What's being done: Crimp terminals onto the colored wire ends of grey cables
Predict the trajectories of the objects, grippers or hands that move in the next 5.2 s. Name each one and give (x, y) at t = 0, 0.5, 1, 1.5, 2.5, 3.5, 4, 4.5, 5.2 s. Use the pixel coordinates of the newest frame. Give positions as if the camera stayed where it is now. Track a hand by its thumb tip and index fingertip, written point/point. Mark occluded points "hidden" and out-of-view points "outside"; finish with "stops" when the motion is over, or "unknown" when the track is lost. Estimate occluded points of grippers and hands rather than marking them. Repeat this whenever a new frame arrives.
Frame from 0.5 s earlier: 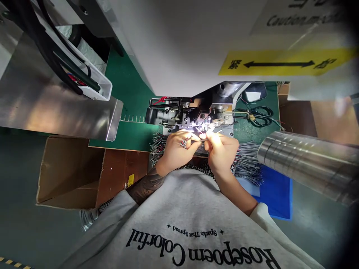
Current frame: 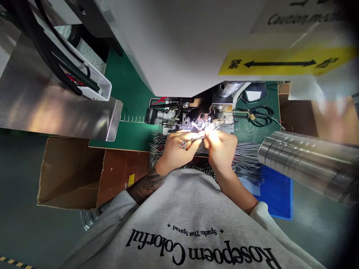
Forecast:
bundle of grey cables with colored wire ends: (183, 143) (185, 143) (186, 142) (186, 141) (186, 140) (189, 138) (189, 138) (175, 142) (170, 142)
grey cable with colored wire ends: (201, 137) (203, 138) (202, 136) (201, 135) (201, 135) (202, 135) (202, 135) (204, 140) (218, 146)
left hand: (199, 138)/(202, 140) (199, 137)/(197, 143) (198, 137)/(194, 145) unknown
right hand: (204, 126)/(208, 148) (206, 132)/(208, 147) (204, 129)/(212, 148) (205, 132)/(206, 148) (202, 130)/(207, 145) (203, 130)/(211, 148) (202, 129)/(210, 147) (212, 139)/(207, 147) (205, 137)/(203, 137)

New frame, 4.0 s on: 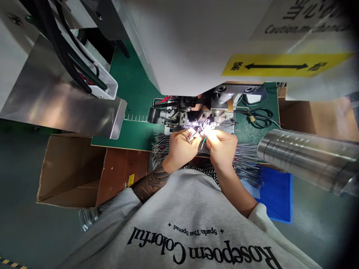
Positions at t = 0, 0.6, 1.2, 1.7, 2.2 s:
bundle of grey cables with colored wire ends: (191, 137) (177, 141) (172, 141) (171, 141) (176, 144)
grey cable with colored wire ends: (203, 135) (205, 140) (218, 146) (221, 146) (220, 143)
left hand: (199, 135)/(192, 146) (195, 142)/(191, 143) (190, 142)/(186, 143) (186, 138)/(184, 139) (197, 140)/(195, 143)
right hand: (203, 129)/(211, 147) (213, 138)/(208, 147) (206, 137)/(204, 137) (208, 136)/(205, 136) (202, 133)/(202, 139)

